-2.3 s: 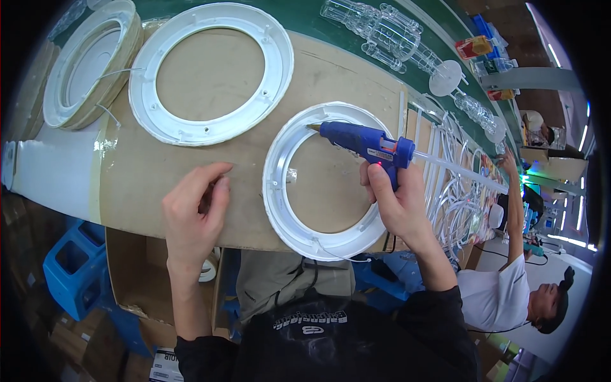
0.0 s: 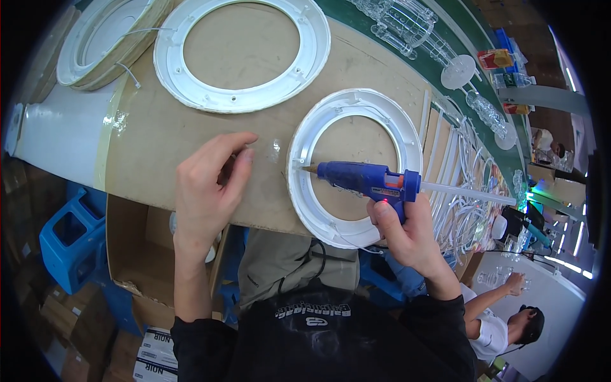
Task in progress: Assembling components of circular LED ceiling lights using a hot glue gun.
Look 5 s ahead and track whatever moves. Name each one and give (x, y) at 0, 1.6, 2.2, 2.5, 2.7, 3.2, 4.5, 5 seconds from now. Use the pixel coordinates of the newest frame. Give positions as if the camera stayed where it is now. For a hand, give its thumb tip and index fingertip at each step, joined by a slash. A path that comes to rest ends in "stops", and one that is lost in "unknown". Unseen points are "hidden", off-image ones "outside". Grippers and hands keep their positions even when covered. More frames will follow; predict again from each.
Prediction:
blue hot glue gun: (370, 181) (382, 224) (427, 253) (422, 216) (428, 229) (409, 239) (393, 227) (395, 227)
white plastic lamp ring: (354, 168) (354, 168) (354, 168) (354, 168) (354, 168) (345, 175) (367, 177) (368, 178)
left hand: (247, 153)/(250, 140) (336, 368)/(341, 364) (351, 374)/(355, 365) (361, 341)/(368, 327) (312, 251)/(300, 224) (278, 204)/(274, 165) (307, 182)/(307, 154) (309, 184)/(307, 155)
right hand: (377, 205)/(372, 195) (375, 245)/(354, 244) (430, 270)/(413, 250) (422, 231)/(405, 229) (425, 243)/(412, 244) (405, 259)/(384, 259) (403, 242)/(391, 248) (405, 241)/(392, 246)

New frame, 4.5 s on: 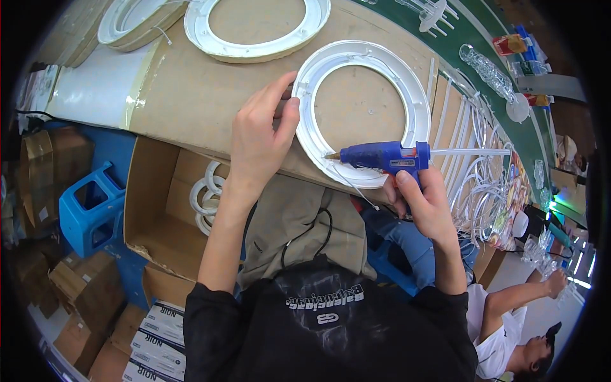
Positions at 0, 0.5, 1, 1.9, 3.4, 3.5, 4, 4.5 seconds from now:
blue hot glue gun: (388, 158) (390, 157) (393, 154) (432, 187) (457, 158) stops
right hand: (398, 172)/(388, 185) (401, 171)/(389, 183) (403, 167)/(390, 179) (435, 203)/(426, 201) (458, 172)/(447, 178) (457, 171)/(446, 177) (459, 171)/(449, 184) (459, 172)/(450, 183)

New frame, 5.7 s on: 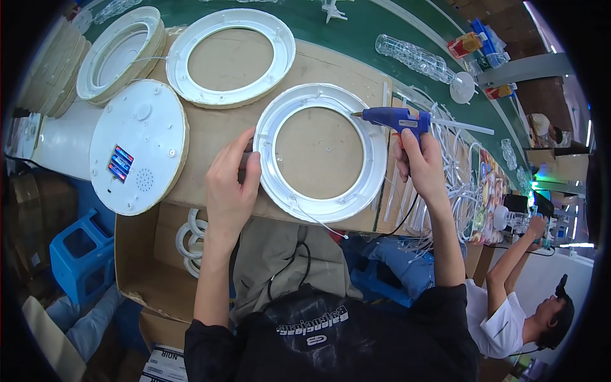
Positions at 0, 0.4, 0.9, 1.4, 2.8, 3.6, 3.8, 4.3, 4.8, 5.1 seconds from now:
blue hot glue gun: (399, 119) (400, 118) (400, 117) (401, 117) (444, 195) (433, 206) (433, 213) (436, 218) (442, 224) (438, 221)
white plastic lamp ring: (320, 152) (319, 152) (319, 153) (319, 151) (118, 40) (111, 47) stops
round white lamp base with batteries and wiring: (138, 146) (138, 146) (138, 146) (138, 146) (138, 146) (142, 161) (125, 173) (134, 209) (234, 194) (253, 180)
left hand: (254, 155)/(253, 131) (254, 154)/(252, 132) (254, 155)/(252, 132) (252, 154)/(249, 131) (88, 81)/(93, 84) (155, 219)/(137, 186) (130, 230)/(107, 205) (90, 259)/(100, 230) (158, 218)/(182, 199) (187, 191)/(202, 179)
right hand: (404, 131)/(399, 151) (405, 131)/(401, 147) (404, 131)/(398, 144) (404, 131)/(397, 145) (458, 215)/(429, 206) (447, 227)/(418, 220) (443, 232)/(414, 226) (444, 235)/(419, 230) (452, 242)/(425, 235) (451, 240)/(423, 233)

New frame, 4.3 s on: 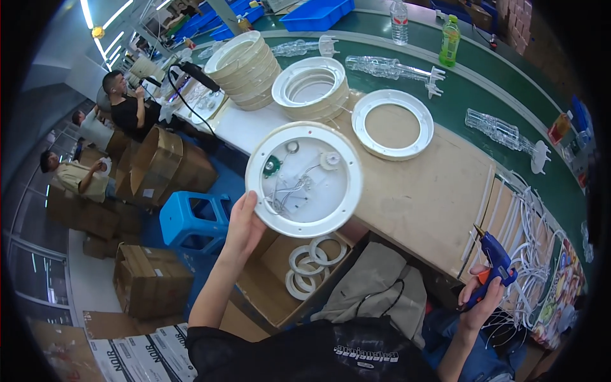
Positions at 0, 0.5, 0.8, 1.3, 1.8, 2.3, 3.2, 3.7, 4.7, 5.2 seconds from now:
blue hot glue gun: (496, 259) (502, 269) (501, 268) (496, 263) (494, 257) (495, 252) (486, 237) (483, 235) (487, 251) (480, 242)
round white lamp base with batteries and wiring: (304, 180) (367, 199) (380, 199) (389, 209) (397, 210) (395, 209) (395, 208) (396, 213) (400, 206) (396, 208)
left hand: (251, 191)/(266, 183) (316, 191)/(333, 192) (339, 188)/(348, 189) (350, 208)/(347, 193) (370, 226)/(372, 204) (358, 225)/(359, 215) (355, 240)/(355, 224) (370, 235)/(379, 219) (369, 223)/(371, 199) (368, 230)/(374, 201)
right hand: (501, 275)/(482, 268) (508, 287)/(488, 278) (507, 287)/(487, 279) (503, 279)/(479, 274) (499, 273)/(476, 269) (499, 268)/(478, 264) (493, 253)/(467, 252) (492, 246)/(466, 248) (493, 266)/(469, 264) (486, 257)/(463, 256)

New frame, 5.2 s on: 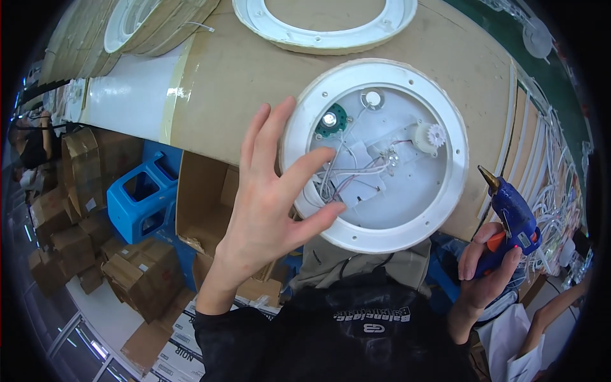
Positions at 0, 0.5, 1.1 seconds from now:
blue hot glue gun: (514, 217) (513, 198) (515, 203)
left hand: (328, 205)/(329, 155) (335, 216)/(331, 164) (337, 234)/(329, 184)
right hand: (519, 248)/(486, 231) (521, 231)/(486, 212) (523, 230)/(495, 199)

